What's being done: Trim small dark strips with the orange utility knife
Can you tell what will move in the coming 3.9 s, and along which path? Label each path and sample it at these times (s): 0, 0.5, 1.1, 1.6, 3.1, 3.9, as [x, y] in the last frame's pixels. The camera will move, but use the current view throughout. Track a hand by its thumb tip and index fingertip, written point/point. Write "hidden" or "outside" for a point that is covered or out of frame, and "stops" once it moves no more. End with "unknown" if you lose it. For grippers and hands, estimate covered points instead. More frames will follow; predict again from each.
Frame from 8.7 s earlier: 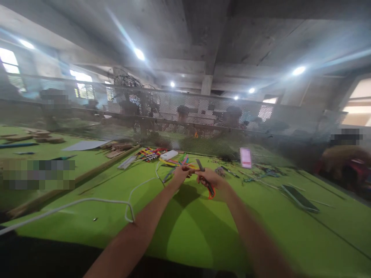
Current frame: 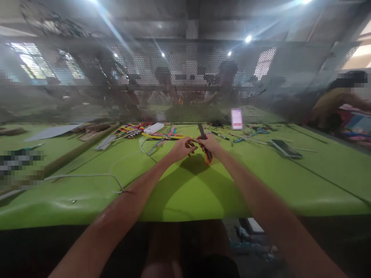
orange and black utility knife: [206, 146] [204, 146] [212, 144] [214, 141] [212, 133] [200, 141]
left hand: [196, 147]/[195, 144] [198, 148]/[191, 150] [190, 142]/[189, 149] [188, 140]/[187, 132] [190, 137]/[189, 139] [192, 140]/[193, 140]
right hand: [194, 142]/[197, 141] [194, 142]/[195, 141] [202, 138]/[205, 137] [205, 136]/[206, 136] [203, 134]/[207, 138] [200, 142]/[200, 144]

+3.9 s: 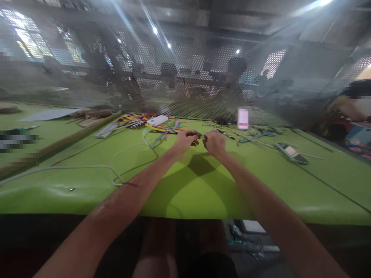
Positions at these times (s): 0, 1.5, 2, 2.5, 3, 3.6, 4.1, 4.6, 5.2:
orange and black utility knife: [206, 138] [206, 138] [207, 137] [208, 136] [208, 136] [208, 136] [207, 136] [208, 136] [213, 132]
right hand: [206, 139]/[205, 141] [206, 135]/[204, 139] [206, 134]/[205, 138] [208, 134]/[206, 139] [207, 134]/[206, 138] [208, 135]/[205, 138] [209, 134]/[205, 138] [210, 134]/[205, 138] [212, 132]/[210, 136]

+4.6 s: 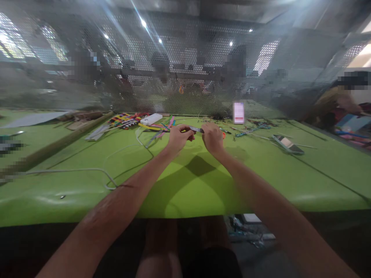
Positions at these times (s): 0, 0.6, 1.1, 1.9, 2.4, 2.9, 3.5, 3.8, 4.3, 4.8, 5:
orange and black utility knife: [203, 131] [208, 127] [206, 131] [211, 130] [211, 129] [218, 118] [202, 129] [201, 129] [202, 126] [209, 123] [213, 122]
right hand: [205, 130]/[201, 134] [208, 127]/[206, 131] [203, 130]/[203, 134] [202, 119]/[205, 128] [201, 123]/[201, 122] [207, 117]/[212, 117] [195, 126]/[192, 129] [195, 128]/[193, 128] [196, 126]/[198, 129] [205, 124]/[205, 125] [209, 122]/[211, 125]

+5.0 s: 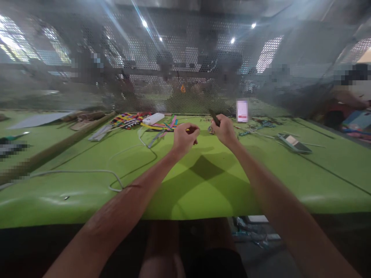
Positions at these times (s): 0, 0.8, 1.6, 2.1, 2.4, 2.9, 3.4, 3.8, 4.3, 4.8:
orange and black utility knife: [217, 121] [232, 120] [238, 123] [228, 119] [209, 129] [210, 128] [201, 135] stops
left hand: [199, 130]/[200, 132] [198, 133]/[199, 134] [210, 126]/[212, 126] [193, 127]/[199, 119] [197, 136]/[196, 128] [195, 136]/[193, 137] [194, 134]/[191, 136] [194, 137]/[193, 135] [193, 136]/[193, 135] [196, 135]/[193, 135]
right hand: [212, 122]/[214, 124] [230, 122]/[229, 123] [236, 123]/[237, 123] [224, 121]/[222, 123] [202, 132]/[204, 134] [202, 129]/[204, 131] [201, 135]/[200, 138] stops

